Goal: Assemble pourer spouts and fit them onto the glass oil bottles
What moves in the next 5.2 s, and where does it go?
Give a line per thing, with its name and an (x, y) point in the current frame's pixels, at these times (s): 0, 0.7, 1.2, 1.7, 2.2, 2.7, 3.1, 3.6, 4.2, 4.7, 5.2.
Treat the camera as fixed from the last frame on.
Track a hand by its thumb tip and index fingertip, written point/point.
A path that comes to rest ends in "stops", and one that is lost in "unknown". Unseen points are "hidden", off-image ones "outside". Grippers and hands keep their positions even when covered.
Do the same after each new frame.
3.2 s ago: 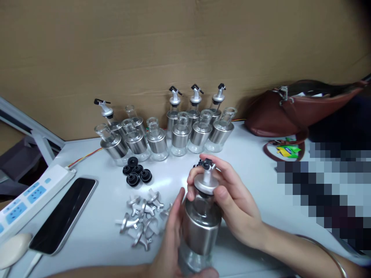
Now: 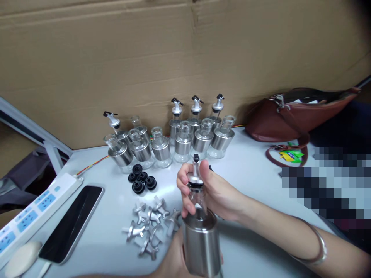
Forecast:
glass oil bottle with steel sleeve: (201, 239) (201, 239) (202, 243) (165, 159) (164, 157) (162, 150) stops
glass oil bottle with steel sleeve: (161, 149) (161, 149) (161, 149) (161, 149) (152, 143) (153, 134) (157, 129) stops
silver pourer spout body: (195, 176) (215, 171) (218, 201) (176, 142) (168, 139) (166, 137) (178, 160) (197, 219) (191, 244) (192, 238) (192, 244)
black spout lever: (197, 158) (222, 159) (238, 205) (176, 140) (165, 138) (163, 137) (175, 161) (191, 214) (185, 224) (189, 217) (189, 224)
black ribbed stopper: (195, 186) hidden hidden hidden hidden hidden hidden hidden hidden (188, 250) (190, 255)
left hand: (214, 277)/(212, 248) outside/(208, 239) outside/(210, 236) (217, 274)/(207, 223) (216, 274)/(209, 224) (216, 270)/(209, 224) (215, 261)/(208, 221) (208, 232)/(207, 217) (219, 263)/(199, 260) (213, 262)/(198, 245) (209, 272)/(203, 264)
right hand: (202, 157)/(186, 184) (202, 198)/(199, 174) (197, 214)/(198, 201) (169, 148)/(167, 140) (167, 144)/(161, 138) (170, 141)/(159, 136) (166, 169)/(168, 162) (181, 233)/(177, 210) (195, 235)/(176, 216) (194, 234)/(181, 216) (196, 245)/(180, 217)

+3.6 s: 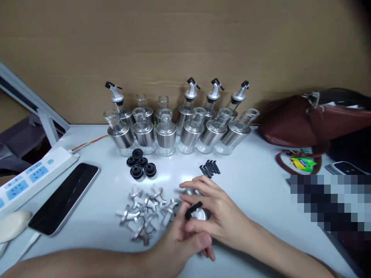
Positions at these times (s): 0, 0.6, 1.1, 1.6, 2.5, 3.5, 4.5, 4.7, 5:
silver pourer spout body: (198, 214) (190, 239) (191, 232) (189, 238) (194, 246) (198, 246) (198, 232) (197, 235) (193, 229)
black spout lever: (194, 208) (188, 219) (191, 211) (191, 219) (193, 224) (212, 165) (216, 167) (219, 165) (219, 165)
small black spout cap: hidden hidden hidden hidden (184, 219) (197, 224) (198, 211) (203, 215) (198, 207)
black ribbed stopper: hidden hidden (186, 244) (187, 249) hidden hidden hidden (188, 236) (187, 237)
left hand: (212, 231)/(207, 212) (220, 264)/(195, 255) (211, 260)/(195, 238) (203, 266)/(198, 258) outside/(194, 264) outside/(204, 241) (213, 267)/(201, 219) (206, 268)/(203, 216) (198, 259)/(203, 214)
right hand: (181, 227)/(177, 201) (195, 231)/(177, 208) (194, 230)/(181, 208) (199, 243)/(179, 209) (200, 241)/(181, 220) (218, 165)/(211, 164) (219, 166)/(215, 169) (203, 191)/(194, 198) (202, 202)/(197, 214)

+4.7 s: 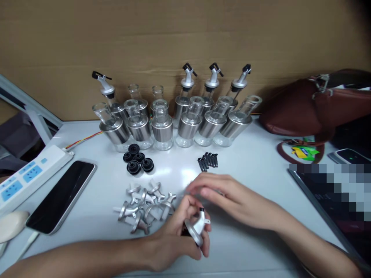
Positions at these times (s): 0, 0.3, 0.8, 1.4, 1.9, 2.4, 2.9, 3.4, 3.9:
silver pourer spout body: (196, 229) (191, 223) (193, 216) (200, 220) (203, 231) (201, 224) (197, 214) (196, 212) (201, 198)
small black spout cap: (202, 209) (196, 202) (196, 194) (210, 198) (215, 174) (221, 187) (221, 197) hidden hidden
black ribbed stopper: (187, 230) (186, 232) hidden hidden hidden hidden hidden (191, 216) (190, 197)
left hand: (204, 262)/(202, 210) (196, 254)/(201, 208) (198, 232)/(201, 222) (202, 237)/(204, 225) (210, 260)/(211, 230) (206, 247)/(209, 226) (201, 224)/(201, 223) (195, 211)/(204, 228) (197, 201)/(184, 216)
right hand: (201, 185)/(192, 193) (199, 198)/(195, 209) (201, 193)/(196, 205) (202, 195)/(211, 212) (214, 176)/(209, 176) (228, 189)/(222, 193) (218, 179)/(214, 183) (195, 204)/(198, 211) (211, 209)/(204, 203)

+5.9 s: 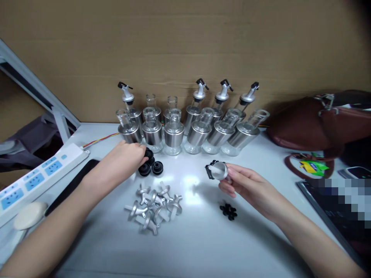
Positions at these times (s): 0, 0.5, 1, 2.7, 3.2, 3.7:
silver pourer spout body: (219, 171) (204, 180) (184, 197) (186, 196) (186, 196) (179, 195)
right hand: (224, 168)/(228, 185) (210, 184)/(210, 189) (196, 209)/(187, 201) (202, 203)/(192, 200) (202, 205)/(192, 199) (199, 221)/(181, 206)

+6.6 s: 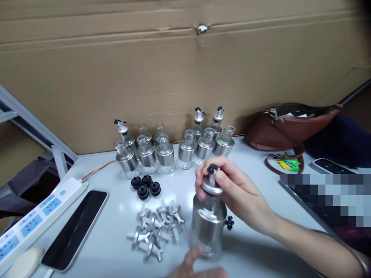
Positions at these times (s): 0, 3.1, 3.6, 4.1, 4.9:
glass oil bottle with steel sleeve: (208, 222) (215, 255) (221, 252) (192, 158) (185, 155)
glass oil bottle with steel sleeve: (186, 151) (186, 151) (186, 151) (186, 151) (182, 135)
silver pourer spout body: (212, 182) (208, 169) (227, 188) (199, 132) (194, 145)
black spout lever: (212, 169) hidden (221, 173) (194, 123) (190, 138)
right hand: (215, 170)/(207, 175) (216, 167)/(200, 174) (212, 210)/(212, 188) (192, 140)/(198, 129) (191, 150)/(189, 146)

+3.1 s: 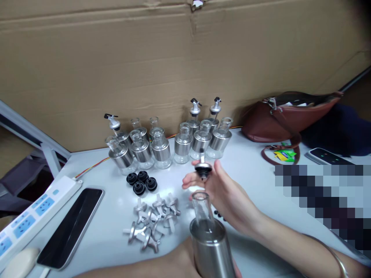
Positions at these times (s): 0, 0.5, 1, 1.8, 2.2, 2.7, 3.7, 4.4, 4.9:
glass oil bottle with steel sleeve: (211, 246) (216, 245) (188, 152) (181, 149) stops
glass oil bottle with steel sleeve: (183, 144) (183, 144) (183, 144) (177, 129) stops
silver pourer spout body: (203, 164) (223, 184) (195, 124) (189, 138) (193, 176) (197, 215) (214, 265) (206, 240) (206, 239)
black spout lever: hidden (216, 168) (188, 114) (185, 131) (189, 166) (194, 205) (214, 213) (221, 172) (215, 173)
left hand: outside/(233, 273) outside/(227, 237) outside/(222, 234) (223, 269)/(221, 233) (217, 253)/(215, 226) (198, 213)/(207, 228) (238, 277)/(218, 266) (225, 253)/(211, 239) (225, 250)/(212, 240)
right hand: (211, 161)/(195, 169) (207, 207)/(207, 184) (187, 134)/(192, 122) (186, 145)/(185, 140) (191, 182)/(193, 176) (200, 244)/(212, 224) (213, 200)/(212, 227) (222, 170)/(220, 176) (219, 177)/(216, 178)

